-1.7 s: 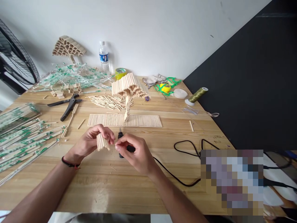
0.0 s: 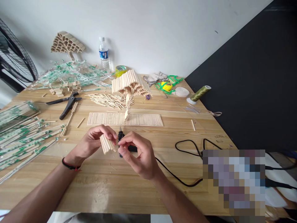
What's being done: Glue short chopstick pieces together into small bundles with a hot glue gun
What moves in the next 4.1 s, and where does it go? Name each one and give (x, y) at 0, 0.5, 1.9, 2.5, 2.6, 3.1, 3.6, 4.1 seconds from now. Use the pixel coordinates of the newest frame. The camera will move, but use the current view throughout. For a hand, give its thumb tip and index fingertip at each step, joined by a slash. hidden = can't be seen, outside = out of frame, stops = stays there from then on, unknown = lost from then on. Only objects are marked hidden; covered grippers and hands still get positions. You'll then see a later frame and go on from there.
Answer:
small bundle of glued chopstick pieces: (108, 144) (109, 148) (110, 149) (110, 149) (110, 149) (110, 146) (109, 142) (112, 136)
left hand: (110, 141)/(109, 139) (110, 145)/(112, 143) (111, 147)/(113, 145) (111, 146)/(113, 145) (112, 147)/(113, 145) (110, 143)/(113, 141) (111, 140)/(111, 138) (113, 136)/(114, 133)
right hand: (118, 148)/(119, 149) (121, 142)/(120, 140) (122, 144)/(121, 141) (122, 143)/(121, 141) (122, 143)/(121, 141) (123, 142)/(121, 141) (116, 150)/(118, 148) (120, 140)/(121, 141)

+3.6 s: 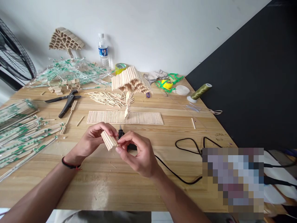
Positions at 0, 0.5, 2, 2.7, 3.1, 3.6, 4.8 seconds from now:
small bundle of glued chopstick pieces: (109, 140) (111, 135) (118, 136) (120, 134) (119, 134) (117, 137) (120, 135)
left hand: (111, 138)/(111, 136) (112, 135)/(114, 131) (113, 132)/(114, 134) (117, 133)/(115, 134) (117, 133)/(118, 132) (116, 134)/(120, 132) (117, 134)/(121, 135)
right hand: (116, 149)/(118, 146) (120, 139)/(121, 139) (122, 137)/(123, 139) (124, 133)/(124, 134) (120, 137)/(121, 136) (118, 141)/(122, 145) (121, 135)/(123, 137)

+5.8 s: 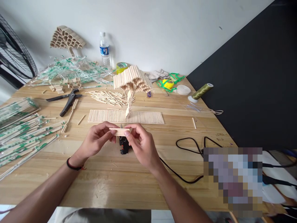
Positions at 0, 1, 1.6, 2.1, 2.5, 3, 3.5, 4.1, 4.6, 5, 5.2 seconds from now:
left hand: (118, 131)/(119, 133) (121, 135)/(121, 142) (119, 136)/(112, 149) (119, 135)/(120, 142) (118, 134)/(122, 135) (119, 135)/(124, 136) (118, 137)/(123, 137) (119, 134)/(122, 138) (119, 136)/(125, 138) (119, 135)/(121, 141) (118, 132)/(121, 131)
right hand: (125, 132)/(123, 131) (120, 135)/(124, 134) (120, 137)/(123, 136) (121, 136)/(125, 136) (125, 132)/(124, 131) (124, 134)/(125, 133) (126, 135)/(128, 136) (125, 134)/(125, 133) (124, 135)/(126, 135) (123, 135)/(124, 135) (124, 133)/(126, 137)

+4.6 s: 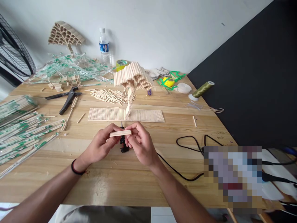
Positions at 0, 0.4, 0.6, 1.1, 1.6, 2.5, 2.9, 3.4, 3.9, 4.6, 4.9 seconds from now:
left hand: (119, 134)/(125, 136) (120, 133)/(121, 139) (118, 130)/(121, 130) (119, 134)/(121, 136) (118, 136)/(118, 138) (118, 131)/(120, 138) (117, 132)/(119, 137) (117, 131)/(117, 137) (118, 132)/(119, 138) (120, 132)/(121, 132) (118, 133)/(122, 128)

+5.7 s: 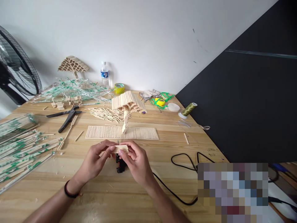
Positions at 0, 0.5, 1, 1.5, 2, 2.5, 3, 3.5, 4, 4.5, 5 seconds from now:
small bundle of glued chopstick pieces: (120, 149) (120, 148) (118, 148) (118, 148) (120, 148) (121, 148) (121, 148) (123, 149) (123, 150) (123, 153) (124, 154)
left hand: (114, 147)/(118, 149) (118, 151)/(120, 153) (117, 149)/(117, 153) (117, 150)/(119, 151) (117, 151)/(119, 157) (116, 150)/(119, 158) (117, 150)/(120, 156) (117, 151)/(119, 153) (118, 154)/(122, 152) (116, 152)/(118, 151) (117, 152)/(119, 152)
right hand: (119, 150)/(119, 147) (120, 149)/(119, 147) (119, 151)/(118, 149) (118, 151)/(117, 149) (118, 151)/(118, 152) (120, 149)/(120, 152) (120, 150)/(121, 153) (119, 152)/(118, 153) (120, 152)/(121, 151) (119, 154)/(115, 154) (118, 155)/(116, 154)

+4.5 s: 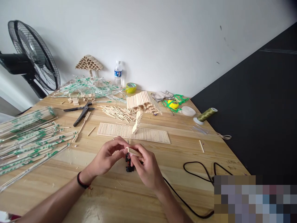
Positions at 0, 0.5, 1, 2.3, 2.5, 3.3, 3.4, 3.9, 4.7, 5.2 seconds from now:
small bundle of glued chopstick pieces: (135, 152) (135, 153) (136, 154) (132, 158) (131, 159) (132, 159) (132, 160) (136, 159) (138, 160) (135, 153)
left hand: (128, 150)/(130, 149) (129, 150)/(131, 150) (130, 153)/(128, 153) (125, 155)/(122, 157) (125, 155)/(122, 159) (126, 153)/(125, 160) (126, 154)/(125, 161) (123, 149)/(123, 157) (129, 157)/(125, 160) (129, 151)/(124, 155)
right hand: (130, 153)/(126, 152) (130, 153)/(127, 152) (131, 156)/(129, 149) (131, 158)/(127, 157) (131, 158)/(127, 158) (132, 157)/(129, 158) (133, 157)/(130, 159) (135, 154)/(135, 159) (135, 154)/(135, 157) (134, 152)/(134, 147)

